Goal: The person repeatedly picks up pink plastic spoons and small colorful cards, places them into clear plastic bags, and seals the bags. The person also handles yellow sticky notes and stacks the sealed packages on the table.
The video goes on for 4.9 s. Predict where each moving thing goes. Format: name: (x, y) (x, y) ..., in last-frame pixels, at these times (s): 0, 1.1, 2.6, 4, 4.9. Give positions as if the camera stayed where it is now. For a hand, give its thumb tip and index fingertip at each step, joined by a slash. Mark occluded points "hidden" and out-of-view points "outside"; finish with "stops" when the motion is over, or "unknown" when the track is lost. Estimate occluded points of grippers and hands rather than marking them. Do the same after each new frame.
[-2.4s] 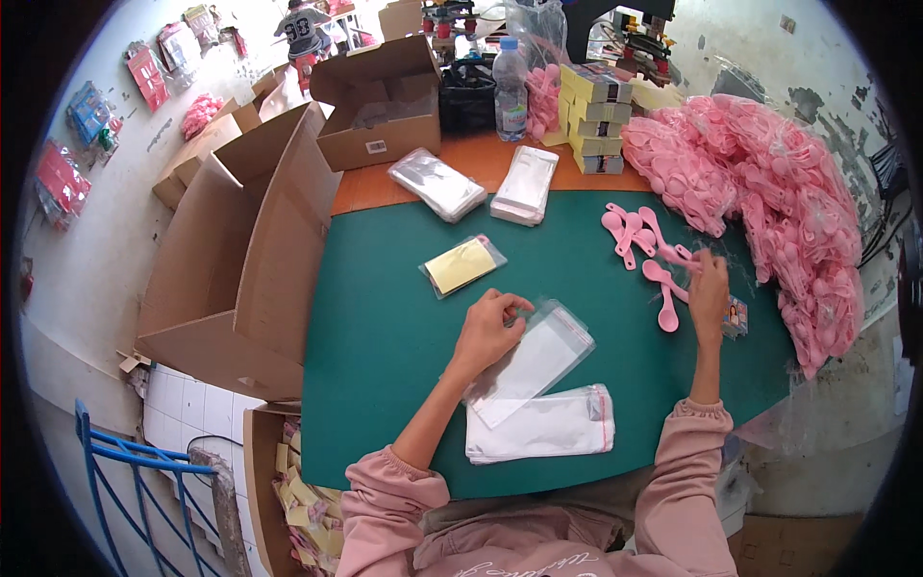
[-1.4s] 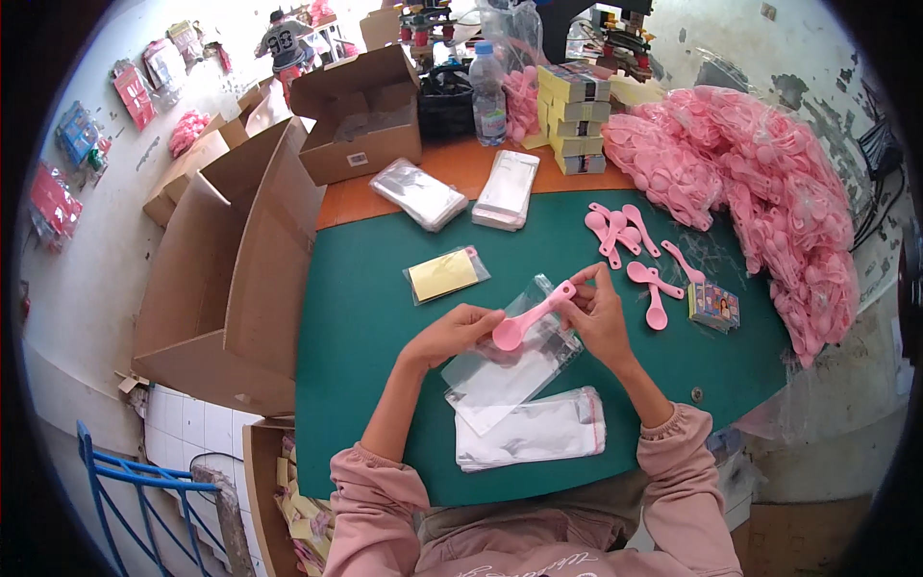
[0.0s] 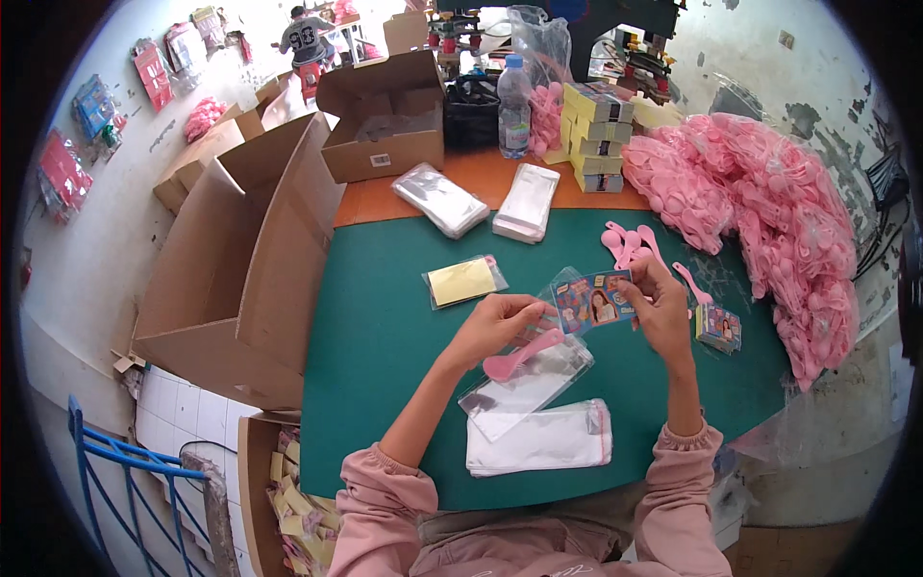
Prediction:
pink plastic spoon: (519, 356) (572, 297) (551, 327) (548, 335) hidden
colorful card with yellow back: (594, 301) (577, 290) (539, 291) (532, 301) (446, 255)
clear plastic bag: (522, 343) (580, 297) (538, 302) (533, 310) (444, 261)
left hand: (542, 304)/(553, 312) (520, 318)/(507, 290) (528, 337)/(544, 328) (523, 327)/(509, 324) (463, 290)/(459, 267)
right hand: (624, 279)/(628, 276) (580, 311)/(582, 293) (716, 262)/(713, 254) (552, 330)/(566, 329) (674, 306)/(674, 296)

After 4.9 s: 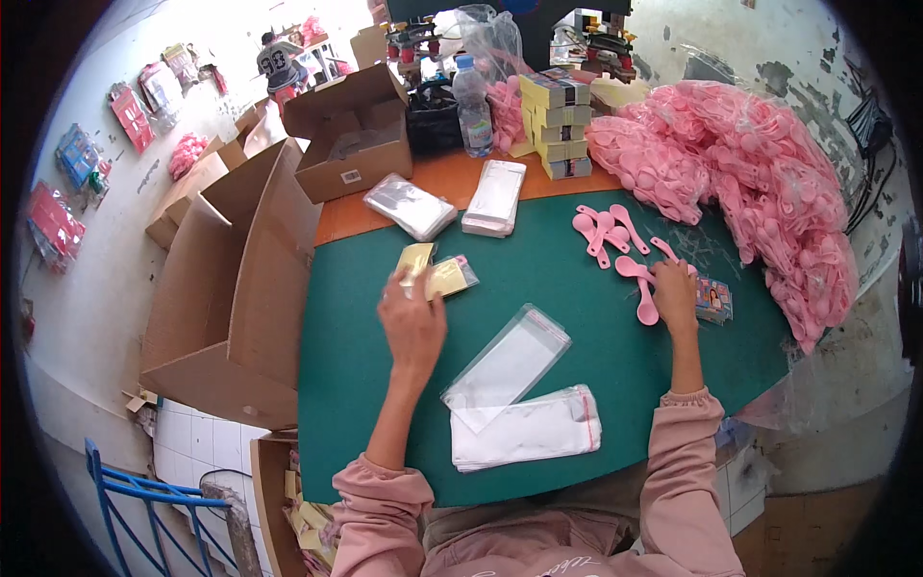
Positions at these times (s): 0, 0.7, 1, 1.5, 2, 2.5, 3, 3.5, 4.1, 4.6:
pink plastic spoon: (636, 270) (572, 290) (561, 293) (532, 331) (438, 335) (458, 345) (479, 359) (485, 365) (492, 376) (529, 330)
colorful card with yellow back: hidden hidden hidden hidden (704, 293) (669, 260) (547, 320) (529, 341) (512, 365) (529, 312)
clear plastic bag: (506, 366) (504, 360) (501, 360) (511, 356) (441, 330) (477, 320) (497, 354) (498, 362) (504, 372) (536, 318)
left hand: (435, 292)/(428, 271) (503, 326)/(499, 319) (511, 326)/(504, 311) (526, 321)/(537, 334) (424, 283)/(464, 278) (471, 277)/(497, 289) (519, 308)/(527, 317) (530, 320)/(537, 317) (538, 334)/(535, 312) (490, 329)/(490, 285)
right hand: (657, 283)/(656, 273) (597, 268)/(599, 256) (590, 274)/(593, 264) (564, 292)/(563, 286) (722, 281)/(731, 280) (685, 251)/(689, 244) (555, 302)/(561, 298) (549, 331)/(550, 327) (545, 351)/(533, 338) (558, 317)/(562, 310)

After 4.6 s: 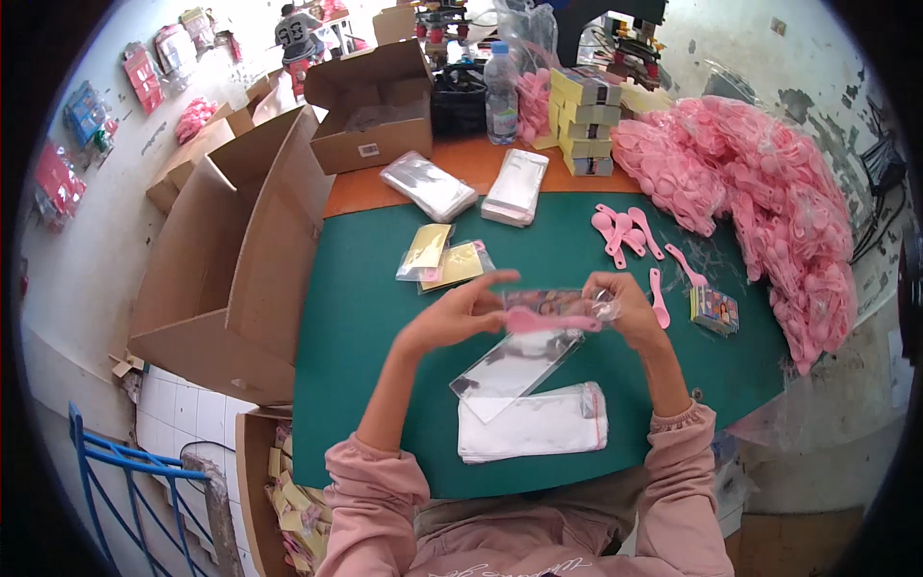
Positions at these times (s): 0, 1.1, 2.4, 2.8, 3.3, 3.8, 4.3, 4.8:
colorful card with yellow back: (427, 245) (427, 245) (427, 245) (427, 245) (427, 245) (427, 245) (427, 245) (355, 281)
colorful card with yellow back: (545, 304) (519, 281) (530, 276) (529, 286) (524, 291) (524, 289) (480, 242) (418, 276)
clear plastic bag: (424, 252) (424, 252) (424, 252) (424, 252) (424, 252) (424, 252) (424, 252) (352, 290)
clear plastic bag: (554, 310) (521, 295) (530, 290) (530, 298) (525, 301) (525, 299) (480, 250) (416, 285)
sealed package with yellow card: (460, 264) (460, 264) (460, 264) (460, 264) (460, 264) (460, 264) (460, 264) (401, 288)
left hand: (505, 317)/(508, 273) (506, 324)/(506, 308) (507, 315)/(516, 308) (517, 335)/(513, 327) (515, 331)/(504, 332) (513, 321)/(505, 316) (476, 276)/(468, 255) (406, 308)/(394, 294)
right hand: (574, 312)/(578, 305) (518, 353)/(521, 341) (554, 324)/(555, 306) (555, 334)/(557, 326) (550, 323)/(560, 320) (548, 325)/(549, 310) (575, 302)/(571, 294) (650, 284)/(660, 275)

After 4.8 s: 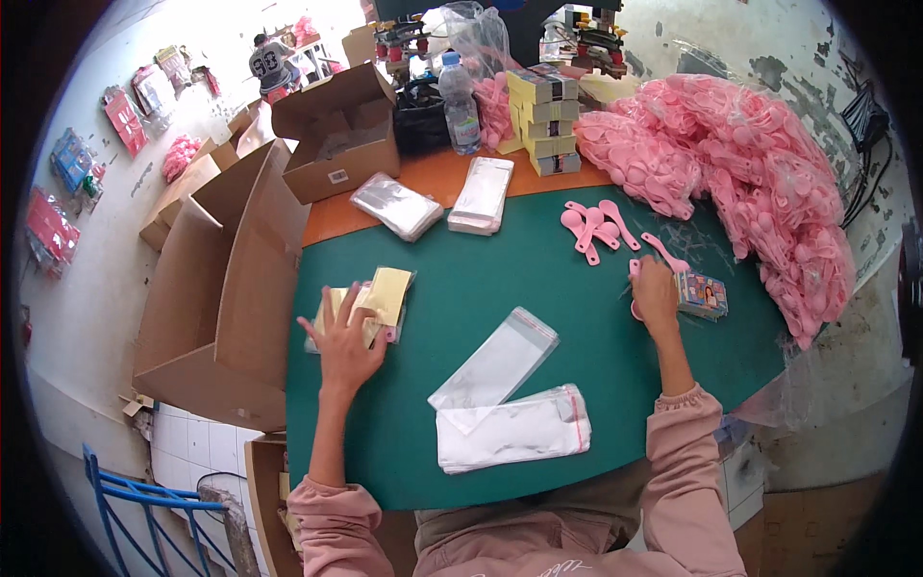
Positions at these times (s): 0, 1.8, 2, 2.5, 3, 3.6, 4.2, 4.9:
pink plastic spoon: (636, 291) (546, 297) (543, 307) (512, 336) (459, 343) (473, 352) (478, 357) (521, 332)
colorful card with yellow back: hidden hidden hidden hidden (697, 289) (565, 278) (557, 309) (524, 313)
clear plastic bag: (493, 368) (498, 362) (500, 356) (505, 346) (481, 324) (490, 340) (493, 350) (532, 319)
left hand: (382, 327)/(369, 314) (508, 318)/(506, 307) (512, 320)/(514, 314) (516, 308)/(535, 325) (490, 289)/(510, 303) (509, 300)/(520, 314) (519, 309)/(525, 320) (486, 339)/(496, 307)
right hand: (630, 276)/(640, 266) (575, 277)/(587, 265) (569, 281)/(580, 266) (561, 295)/(549, 288) (720, 286)/(731, 286) (595, 267)/(596, 258) (578, 292)/(582, 291) (554, 309)/(556, 305)

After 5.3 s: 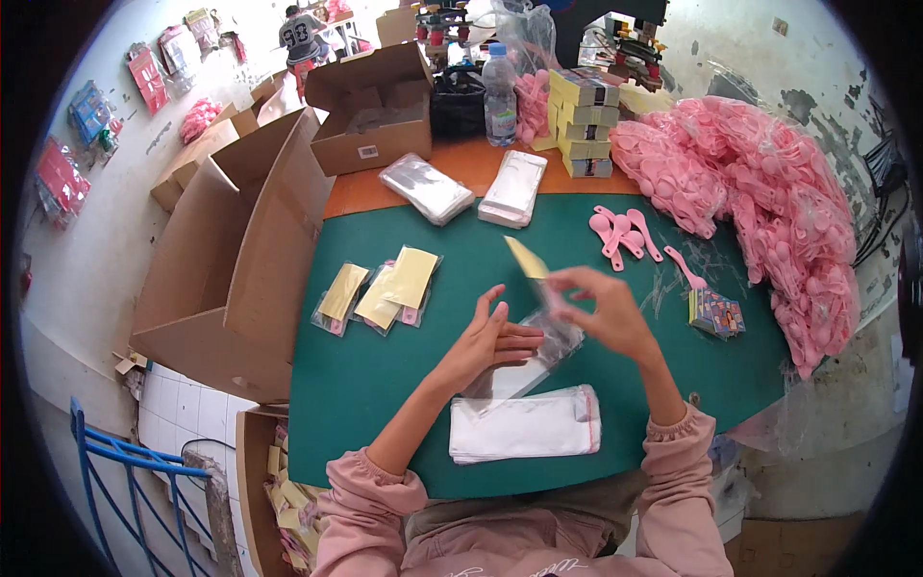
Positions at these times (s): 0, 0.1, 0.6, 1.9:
pink plastic spoon: (552, 300) (531, 301) hidden (532, 310)
colorful card with yellow back: (528, 260) (511, 269) (509, 275) (511, 280)
clear plastic bag: (539, 281) (514, 285) (510, 287) (514, 293)
left hand: (504, 304)/(505, 291) (501, 309)/(498, 294) (497, 327)/(496, 303) (501, 330)/(504, 319)
right hand: (558, 312)/(559, 288) (544, 338)/(539, 311) (510, 351)/(513, 337) (544, 320)/(547, 309)

